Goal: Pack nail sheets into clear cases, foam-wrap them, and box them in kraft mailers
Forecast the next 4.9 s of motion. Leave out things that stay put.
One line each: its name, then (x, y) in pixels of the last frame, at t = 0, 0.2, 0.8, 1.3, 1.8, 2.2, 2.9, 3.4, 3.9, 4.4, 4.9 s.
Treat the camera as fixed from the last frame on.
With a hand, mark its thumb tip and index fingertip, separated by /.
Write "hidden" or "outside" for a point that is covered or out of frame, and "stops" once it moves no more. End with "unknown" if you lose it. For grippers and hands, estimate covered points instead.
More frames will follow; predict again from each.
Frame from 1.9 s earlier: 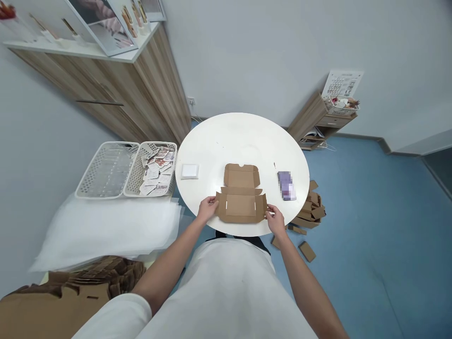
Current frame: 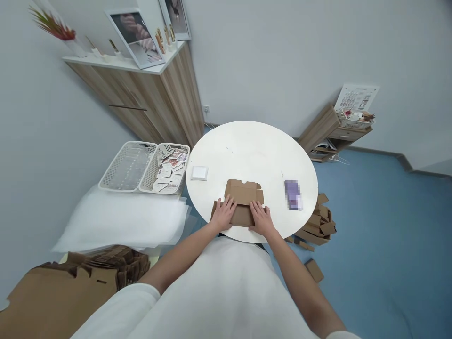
kraft cardboard mailer box: (243, 205) (239, 206) (237, 207) (237, 207) (236, 209) (236, 209) (239, 208) (241, 207) (243, 207) (252, 193) (254, 190)
left hand: (231, 225)/(239, 203) (220, 225)/(214, 202) (217, 215)/(216, 211) (222, 215)/(220, 212) (216, 217)/(218, 213) (224, 234)/(224, 202) (231, 232)/(228, 202) (233, 233)/(229, 204) (232, 221)/(226, 210) (239, 203)/(238, 198) (240, 202)/(235, 197)
right hand: (250, 229)/(250, 204) (249, 227)/(248, 204) (245, 230)/(245, 206) (241, 231)/(243, 205) (240, 240)/(242, 208) (242, 239)/(242, 207) (254, 218)/(253, 216) (255, 221)/(256, 221) (258, 221)/(261, 218) (269, 207)/(265, 204) (268, 210)/(267, 204)

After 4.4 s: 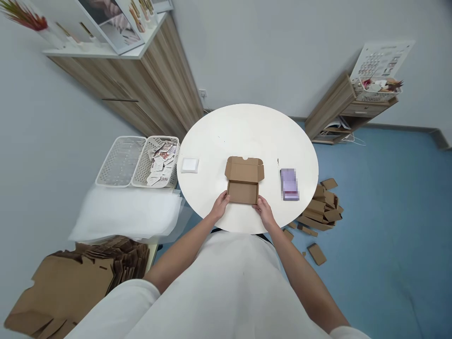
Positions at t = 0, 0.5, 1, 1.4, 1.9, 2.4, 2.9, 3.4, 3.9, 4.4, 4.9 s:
white foam-wrapped case: (190, 165) (190, 165) (190, 165) (190, 165) (190, 167) (220, 171) (245, 187) stops
left hand: (229, 196)/(229, 190) (229, 195)/(227, 189) (207, 196)/(207, 192) (186, 176)/(182, 168) (188, 176)/(187, 169) (214, 182)/(213, 173) (240, 199)/(240, 190) (239, 205)/(241, 194) (240, 198)/(227, 188) (223, 178)/(223, 181) (218, 167)/(230, 172)
right hand: (260, 199)/(258, 195) (259, 202)/(260, 194) (241, 213)/(243, 218) (195, 184)/(201, 178) (186, 174)/(194, 170) (221, 186)/(224, 178) (247, 202)/(246, 193) (249, 204)/(247, 197) (256, 200)/(257, 192) (262, 176)/(262, 174) (267, 161)/(254, 164)

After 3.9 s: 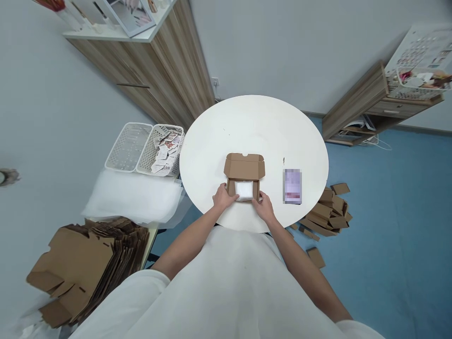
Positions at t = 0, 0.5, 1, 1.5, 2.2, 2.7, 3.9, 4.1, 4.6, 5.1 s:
kraft cardboard mailer box: (244, 178) (242, 177) (244, 174) (243, 184) (243, 190) stops
left hand: (238, 195)/(226, 184) (222, 174)/(223, 176) (217, 162)/(230, 167) (215, 170)/(227, 171) (234, 201)/(233, 191) (231, 201)/(227, 189) (232, 188)/(229, 176) (233, 188)/(231, 178) (227, 181)/(227, 179) (229, 187)/(231, 185)
right hand: (254, 199)/(257, 191) (263, 175)/(264, 173) (269, 160)/(256, 162) (273, 172)/(258, 173) (255, 202)/(255, 194) (256, 204)/(258, 194) (265, 187)/(262, 181) (264, 187)/(262, 181) (267, 184)/(264, 182) (264, 189)/(262, 184)

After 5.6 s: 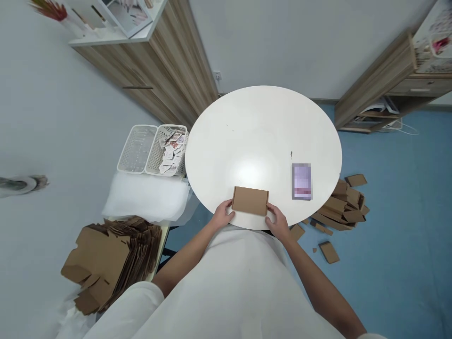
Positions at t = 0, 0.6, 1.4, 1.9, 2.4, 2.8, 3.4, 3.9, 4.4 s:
kraft cardboard mailer box: (250, 201) (258, 197) (276, 215) (350, 225) (361, 221) stops
left hand: (234, 211)/(235, 199) (242, 206)/(238, 193) (280, 220)/(275, 209) (383, 248)/(375, 228) (328, 220)/(324, 211) (267, 212)/(264, 207) (234, 206)/(232, 202) (197, 204)/(195, 200) (162, 179)/(161, 174)
right hand: (268, 216)/(267, 203) (261, 217)/(267, 208) (300, 236)/(308, 228) (398, 276)/(417, 277) (354, 231)/(363, 220) (299, 200)/(301, 188) (265, 185)/(267, 175) (211, 190)/(206, 182) (170, 177)/(169, 170)

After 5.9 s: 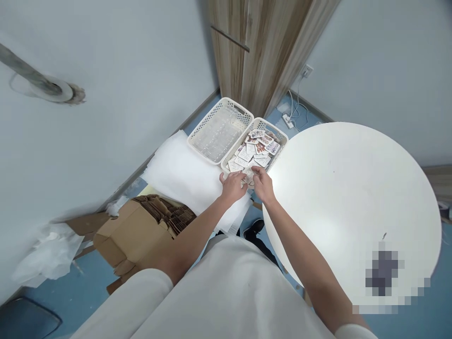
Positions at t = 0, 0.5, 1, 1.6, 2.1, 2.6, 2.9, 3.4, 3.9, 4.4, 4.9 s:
nail sheet with reddish nails: (248, 177) (301, 228) (351, 275) (350, 276) (349, 275) (344, 284) (342, 285) (343, 277) (335, 268) (296, 226) (277, 202)
left hand: (245, 184)/(247, 178) (293, 223)/(292, 223) (338, 266)/(334, 257) (343, 270)/(335, 266) (341, 279)/(333, 274) (339, 274)/(331, 272) (334, 279)/(327, 275) (333, 273)/(326, 270) (325, 273)/(319, 249) (287, 231)/(288, 214) (269, 207)/(273, 197)
right hand: (256, 177)/(252, 167) (311, 236)/(309, 222) (365, 291)/(355, 285) (358, 289)/(353, 287) (354, 287)/(342, 275) (354, 285)/(342, 266) (353, 282)/(344, 265) (341, 294)/(358, 272) (331, 282)/(342, 263) (294, 238)/(303, 218) (272, 215)/(285, 197)

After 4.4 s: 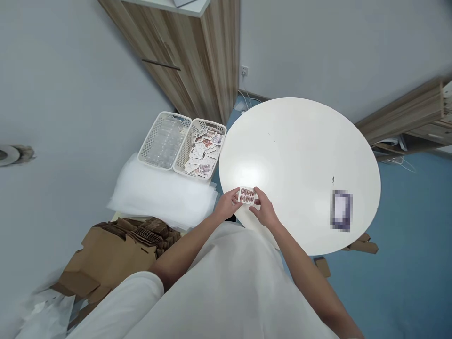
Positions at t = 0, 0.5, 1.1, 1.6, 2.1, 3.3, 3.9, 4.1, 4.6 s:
nail sheet with reddish nails: (247, 196) (234, 184) (233, 182) (233, 175) (232, 170) (232, 170) (232, 170) (232, 170) hidden
left hand: (243, 203)/(242, 189) (230, 191)/(232, 181) (227, 196)/(230, 187) (228, 191)/(230, 178) (229, 187)/(229, 174) (227, 214)/(226, 204) (200, 227)/(199, 214) (192, 224)/(192, 210) (172, 197)/(172, 185)
right hand: (250, 207)/(254, 188) (232, 196)/(241, 177) (235, 203)/(238, 189) (234, 196)/(235, 184) (233, 190)/(235, 178) (241, 213)/(240, 198) (216, 216)/(211, 207) (209, 214)/(205, 204) (192, 172)/(191, 165)

